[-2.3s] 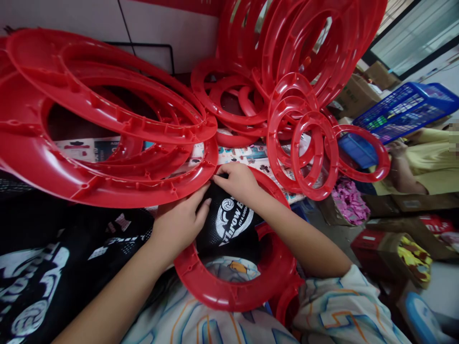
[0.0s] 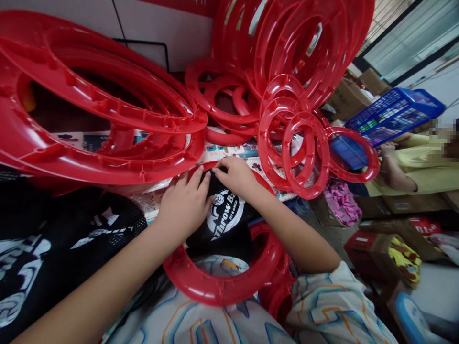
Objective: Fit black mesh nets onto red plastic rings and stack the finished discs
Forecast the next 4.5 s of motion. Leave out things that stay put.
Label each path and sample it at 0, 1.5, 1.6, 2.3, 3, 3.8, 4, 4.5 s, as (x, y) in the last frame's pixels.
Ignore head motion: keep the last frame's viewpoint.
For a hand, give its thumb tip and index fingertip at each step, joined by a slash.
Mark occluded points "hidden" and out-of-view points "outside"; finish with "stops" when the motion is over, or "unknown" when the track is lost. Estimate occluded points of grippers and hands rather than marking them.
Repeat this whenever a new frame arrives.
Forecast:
left hand: (212, 194)/(210, 173) (212, 192)/(214, 172) (212, 192)/(214, 172) (213, 193)/(215, 172) (217, 191)/(221, 170) stops
right hand: (215, 167)/(215, 172) (225, 165)/(225, 169) (225, 166)/(225, 169) (228, 165)/(227, 168) (233, 167)/(233, 171) (237, 167)/(236, 171) stops

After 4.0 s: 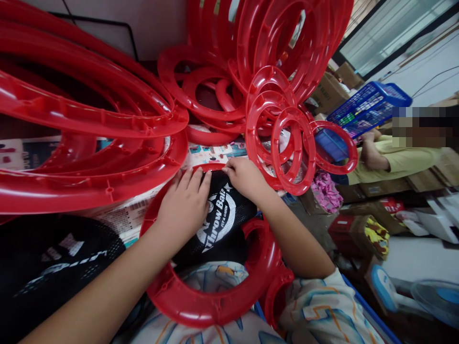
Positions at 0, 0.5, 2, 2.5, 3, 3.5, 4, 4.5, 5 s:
large red plastic ring: (209, 244) (209, 244) (208, 248) (204, 248) (203, 247) (205, 248) (207, 250) (207, 249) (204, 253)
black mesh net with white Throw Ball logo: (212, 218) (211, 218) (208, 223) (207, 224) (206, 223) (207, 222) (205, 225) (206, 229) (204, 230)
left hand: (205, 197)/(209, 172) (206, 197)/(209, 172) (216, 189)/(216, 174) (212, 194)/(217, 175) (211, 193)/(216, 174) (210, 191)/(215, 173) (205, 201)/(198, 182) (213, 195)/(215, 177) (208, 202)/(209, 178)
right hand: (224, 167)/(224, 171) (225, 167)/(225, 170) (223, 176)/(224, 179) (227, 173)/(226, 176) (227, 170)/(225, 171) (228, 177)/(229, 177) (221, 190)/(223, 190) (223, 187)/(223, 186) (220, 190)/(222, 192)

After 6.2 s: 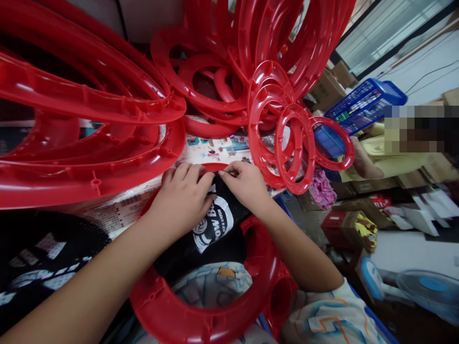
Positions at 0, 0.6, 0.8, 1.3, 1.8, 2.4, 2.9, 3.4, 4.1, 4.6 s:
left hand: (211, 192)/(211, 175) (211, 191)/(214, 173) (210, 192)/(214, 173) (211, 193)/(219, 173) (209, 194)/(219, 173) (212, 194)/(219, 173) (212, 194)/(224, 174) (211, 192)/(223, 173) (211, 192)/(222, 173) (206, 196)/(209, 175)
right hand: (222, 172)/(223, 178) (225, 173)/(225, 178) (225, 174)/(225, 179) (231, 174)/(229, 181) (232, 179)/(230, 184) (234, 174)/(232, 178) (235, 172)/(234, 177) (236, 170)/(234, 176) (233, 179)/(236, 180) (236, 186)/(234, 188)

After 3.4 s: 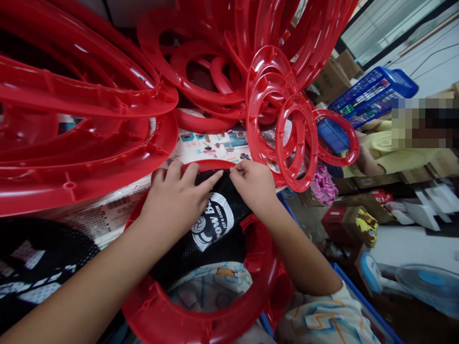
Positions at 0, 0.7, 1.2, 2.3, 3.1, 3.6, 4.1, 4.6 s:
large red plastic ring: (200, 251) (202, 252) (206, 260) (202, 257) (201, 257) (200, 256) (199, 257) (206, 256)
left hand: (208, 191)/(221, 171) (208, 191)/(219, 170) (202, 196)/(205, 173) (219, 194)/(223, 172) (221, 196)/(221, 171) (221, 195)/(221, 171) (220, 195)/(233, 175) (216, 191)/(226, 170)
right hand: (234, 167)/(232, 173) (231, 177)/(235, 177) (234, 184)/(232, 187) (234, 171)/(234, 175) (244, 177)/(242, 183) (245, 173)/(245, 178) (244, 173)/(244, 176) (236, 185)/(238, 187)

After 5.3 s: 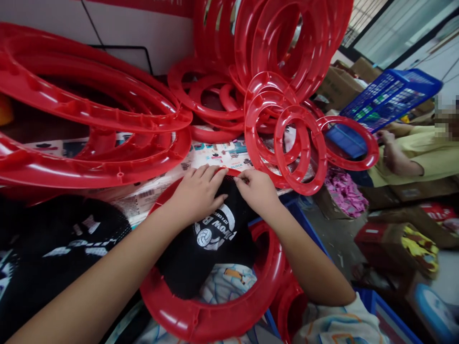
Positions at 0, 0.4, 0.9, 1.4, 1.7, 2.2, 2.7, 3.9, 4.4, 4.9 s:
large red plastic ring: (212, 254) (208, 252) (205, 253) (205, 253) (205, 253) (204, 252) (208, 253) (202, 255) (198, 255) (196, 255)
black mesh net with white Throw Ball logo: (208, 229) (207, 231) (207, 232) (206, 232) (207, 232) (206, 231) (209, 229) (204, 240) stops
left hand: (224, 192)/(225, 171) (224, 196)/(230, 178) (223, 195)/(232, 178) (222, 195)/(229, 177) (223, 195)/(229, 177) (223, 194)/(229, 176) (223, 193)/(230, 175) (225, 192)/(234, 180) (222, 191)/(229, 179) (220, 194)/(230, 179)
right hand: (236, 177)/(235, 182) (239, 176)/(239, 182) (240, 176)/(240, 179) (236, 187)/(237, 190) (245, 181)/(244, 186) (247, 180)/(247, 186) (247, 189)/(247, 189) (242, 178)/(244, 184) (238, 176)/(241, 181) (245, 184)/(244, 190)

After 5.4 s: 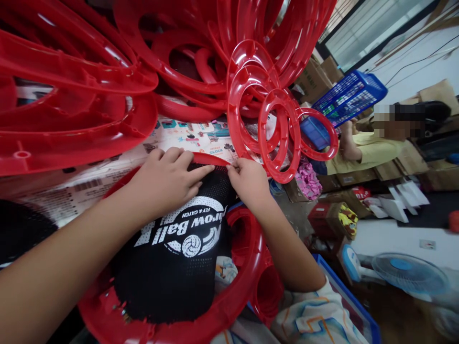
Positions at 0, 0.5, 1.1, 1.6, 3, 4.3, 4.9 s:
large red plastic ring: (171, 251) (172, 252) (174, 251) (184, 247) (180, 242) (179, 245) (183, 246)
black mesh net with white Throw Ball logo: (178, 236) (178, 235) (178, 235) (187, 233) (190, 233) stops
left hand: (201, 180)/(210, 166) (200, 180)/(211, 166) (200, 180)/(210, 164) (189, 175)/(183, 164) (202, 177)/(214, 162) stops
right hand: (231, 165)/(231, 171) (229, 163)/(229, 169) (229, 167)/(229, 170) (219, 175)/(221, 180) (224, 159)/(227, 164) (234, 165)/(233, 173) (233, 176)/(233, 180)

